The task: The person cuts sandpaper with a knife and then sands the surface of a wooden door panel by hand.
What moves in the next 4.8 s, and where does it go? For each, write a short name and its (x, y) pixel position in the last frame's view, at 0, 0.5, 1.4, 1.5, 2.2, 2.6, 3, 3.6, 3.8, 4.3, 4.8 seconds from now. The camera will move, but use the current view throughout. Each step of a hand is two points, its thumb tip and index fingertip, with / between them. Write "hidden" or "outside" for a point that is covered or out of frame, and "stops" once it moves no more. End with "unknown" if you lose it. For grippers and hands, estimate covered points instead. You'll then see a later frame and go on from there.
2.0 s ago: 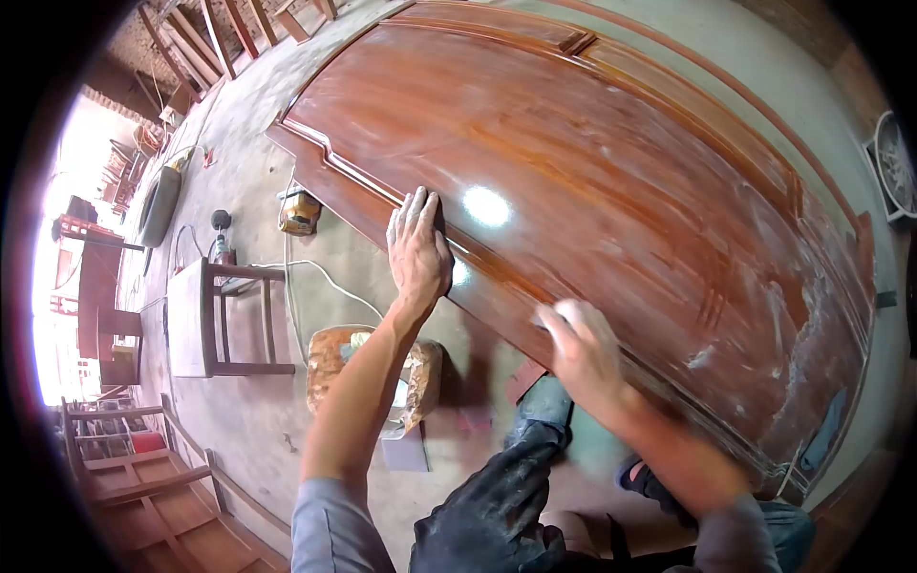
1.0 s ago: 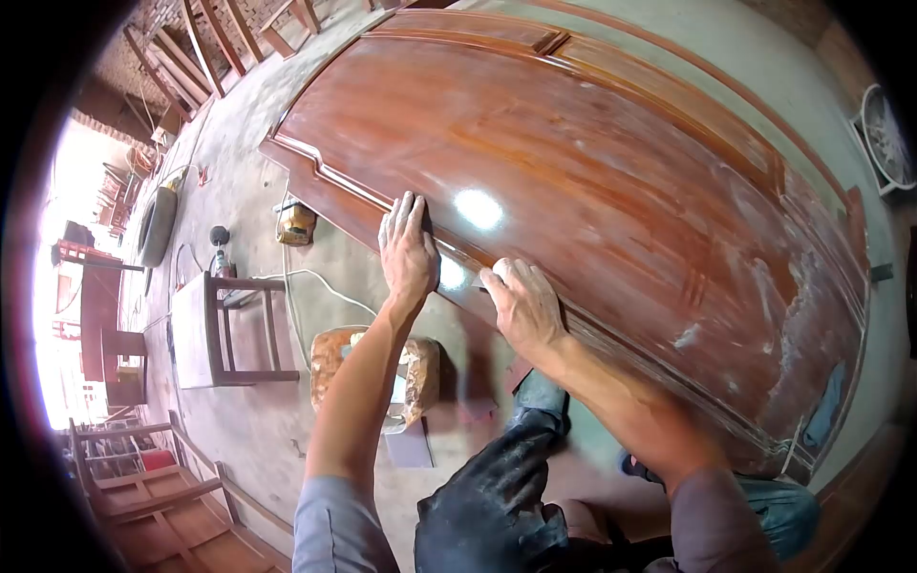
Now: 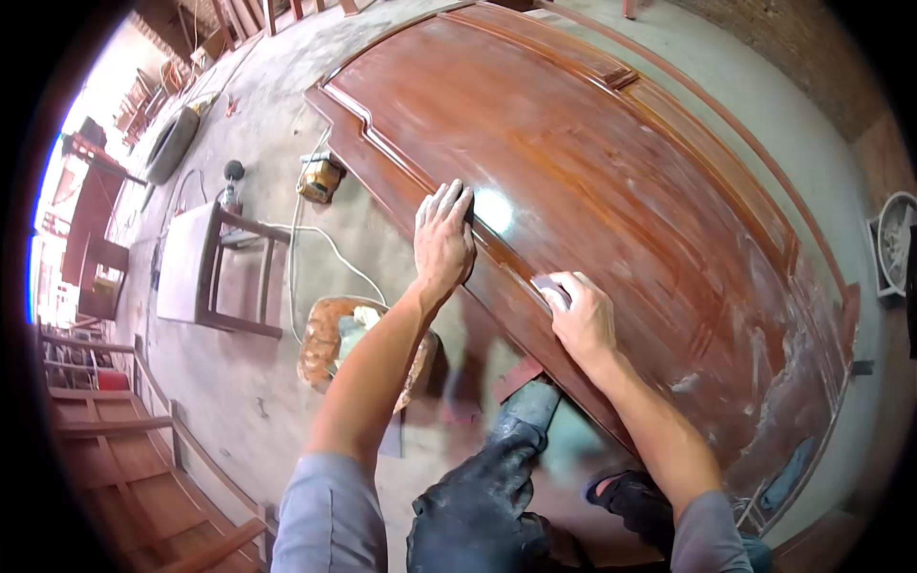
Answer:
folded sandpaper piece: (552, 291) (507, 255) (552, 308) (561, 316) (531, 284) (501, 252) (494, 246) (538, 301) (517, 282) (667, 419) (657, 494)
right hand: (545, 290)/(547, 279) (518, 258)/(514, 257) (564, 319)/(557, 302) (572, 326)/(566, 310) (545, 293)/(536, 274) (515, 261)/(506, 249) (510, 257)/(503, 245) (543, 306)/(539, 295) (528, 287)/(520, 278) (662, 418)/(670, 407) (660, 490)/(657, 480)

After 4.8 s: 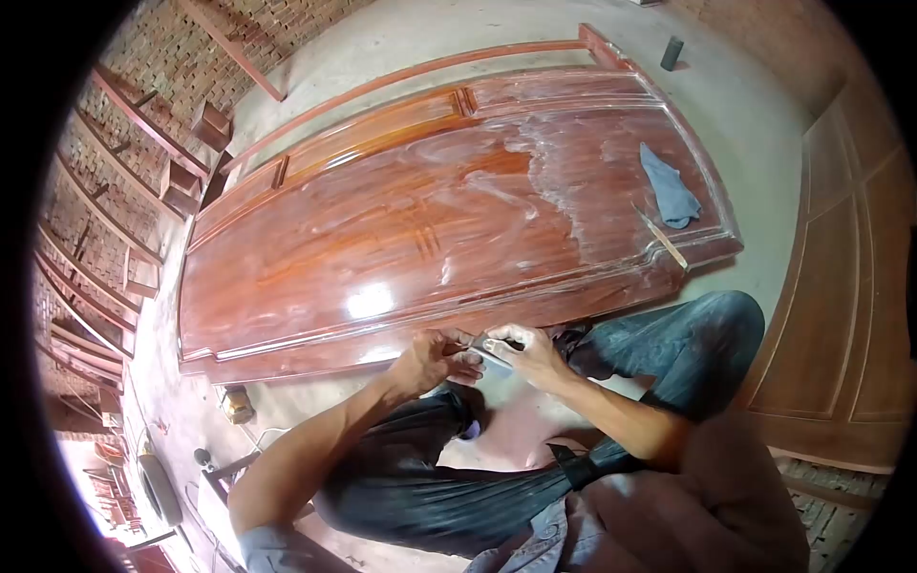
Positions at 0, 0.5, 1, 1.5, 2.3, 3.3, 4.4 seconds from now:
folded sandpaper piece: (490, 348) (499, 341) (492, 332) (539, 264) (586, 259) (526, 279) (503, 257)
left hand: (473, 360)/(482, 352) (495, 347)/(499, 338) (487, 326)/(468, 341) (390, 286)/(392, 282) (311, 323)/(298, 310) (304, 342)/(303, 340) (306, 339)/(302, 336)
right hand: (489, 343)/(487, 340) (512, 322)/(513, 316) (507, 326)/(486, 329) (526, 292)/(528, 254) (569, 290)/(567, 254) (512, 310)/(511, 272) (495, 293)/(486, 254)

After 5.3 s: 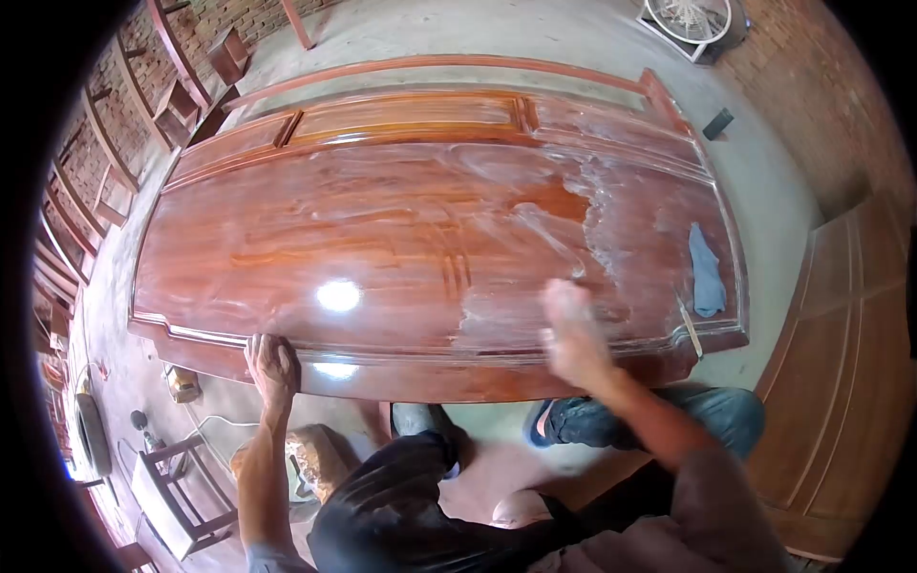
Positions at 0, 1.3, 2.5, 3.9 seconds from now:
folded sandpaper piece: (566, 301) (523, 265) (482, 231) (496, 201)
right hand: (545, 333)/(549, 291) (513, 299)/(513, 259) (460, 255)/(467, 219) (483, 225)/(482, 196)

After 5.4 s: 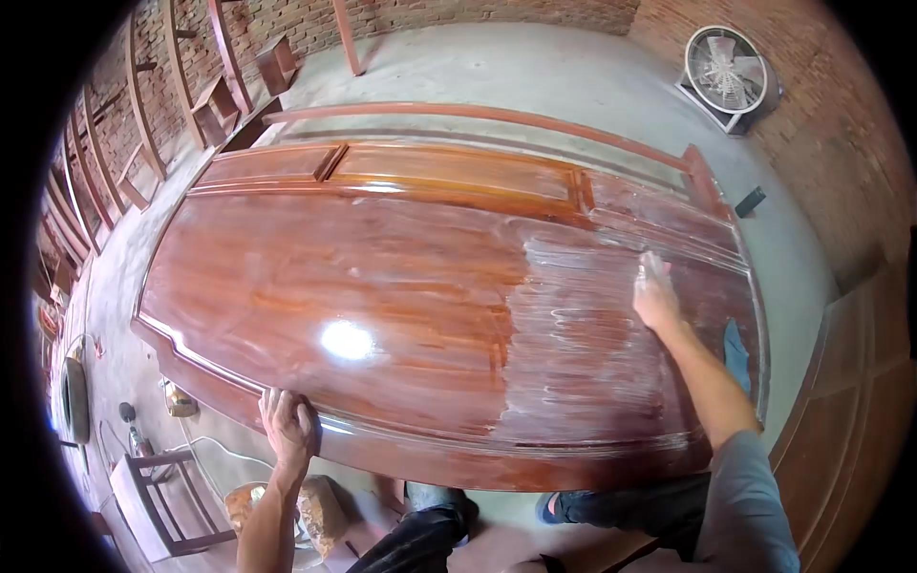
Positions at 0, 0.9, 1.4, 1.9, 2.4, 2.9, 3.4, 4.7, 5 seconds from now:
folded sandpaper piece: (655, 268) (650, 259) (656, 260) (629, 261) (583, 272) (541, 289) (544, 303) (549, 365) (604, 395)
right hand: (637, 276)/(641, 254) (629, 269)/(628, 254) (634, 269)/(637, 249) (607, 272)/(613, 250) (564, 285)/(567, 265) (522, 309)/(527, 277) (526, 326)/(527, 294) (539, 400)/(542, 360) (583, 422)/(593, 385)

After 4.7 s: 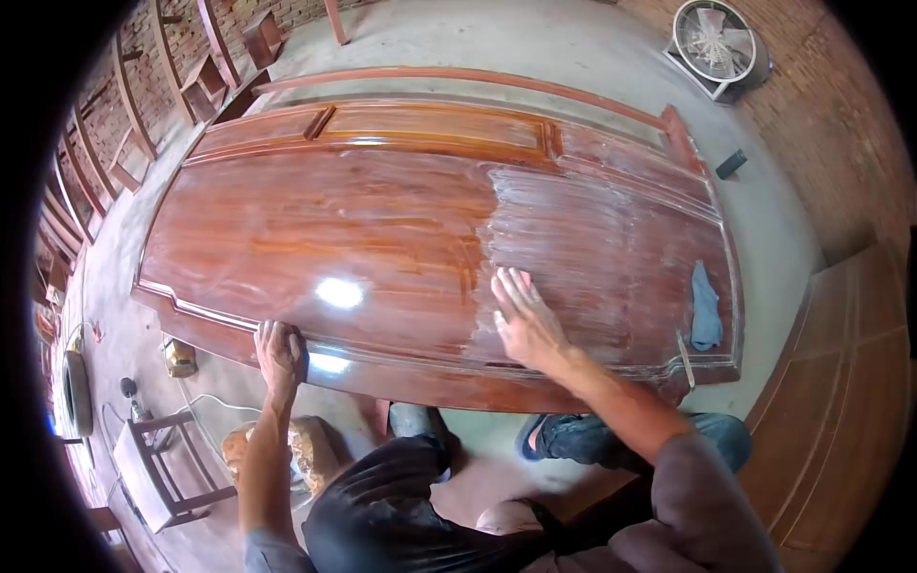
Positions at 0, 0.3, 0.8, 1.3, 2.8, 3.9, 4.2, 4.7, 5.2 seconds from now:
folded sandpaper piece: (514, 286) (569, 318) (530, 346) (558, 353) (474, 350) (354, 320) (464, 319) (425, 296) (502, 302)
left hand: (291, 336)/(289, 330) (290, 334)/(288, 330) (292, 336)/(288, 332) (290, 335)/(290, 333) (291, 334)/(288, 332) (291, 336)/(289, 332) (292, 337)/(290, 333) (291, 334)/(288, 331) (408, 345)/(414, 303)
right hand: (507, 319)/(508, 282) (550, 344)/(557, 307) (517, 378)/(515, 340) (542, 386)/(543, 348) (448, 386)/(438, 341) (349, 359)/(342, 311) (450, 355)/(447, 308) (413, 336)/(408, 288) (519, 338)/(496, 315)

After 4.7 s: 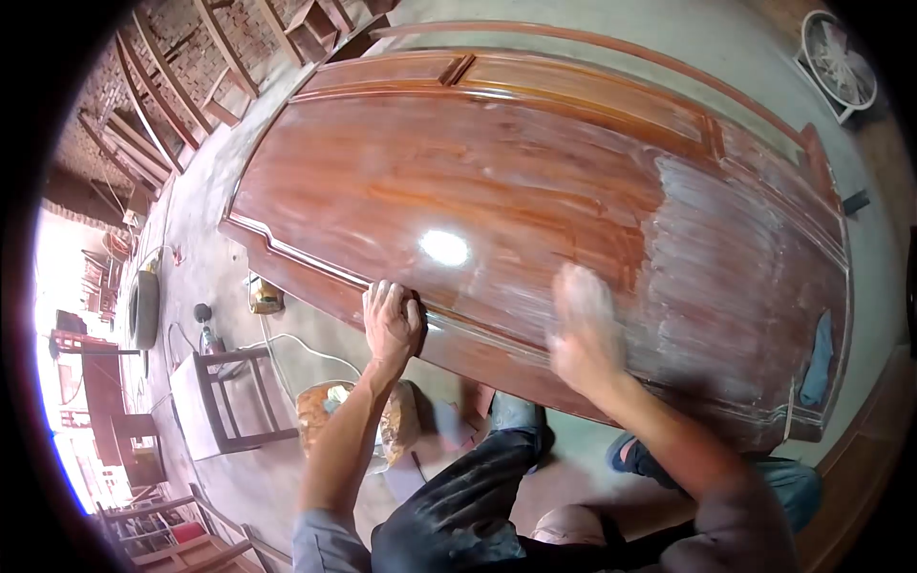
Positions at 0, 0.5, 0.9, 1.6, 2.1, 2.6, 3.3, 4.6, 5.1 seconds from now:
folded sandpaper piece: (580, 289) (663, 317) (708, 368) (585, 342) (620, 355) (524, 305) (632, 337) (615, 283) (537, 232)
left hand: (408, 301)/(406, 297) (553, 344)/(570, 297) (657, 390)/(671, 350) (589, 358)/(580, 324) (620, 372)/(621, 327) (535, 324)/(533, 287) (614, 345)/(621, 305) (607, 300)/(620, 261) (538, 255)/(539, 217)
right hand: (555, 331)/(564, 277) (669, 359)/(655, 331) (734, 356)/(728, 344) (787, 264)/(791, 246) (787, 264)/(792, 243) unknown

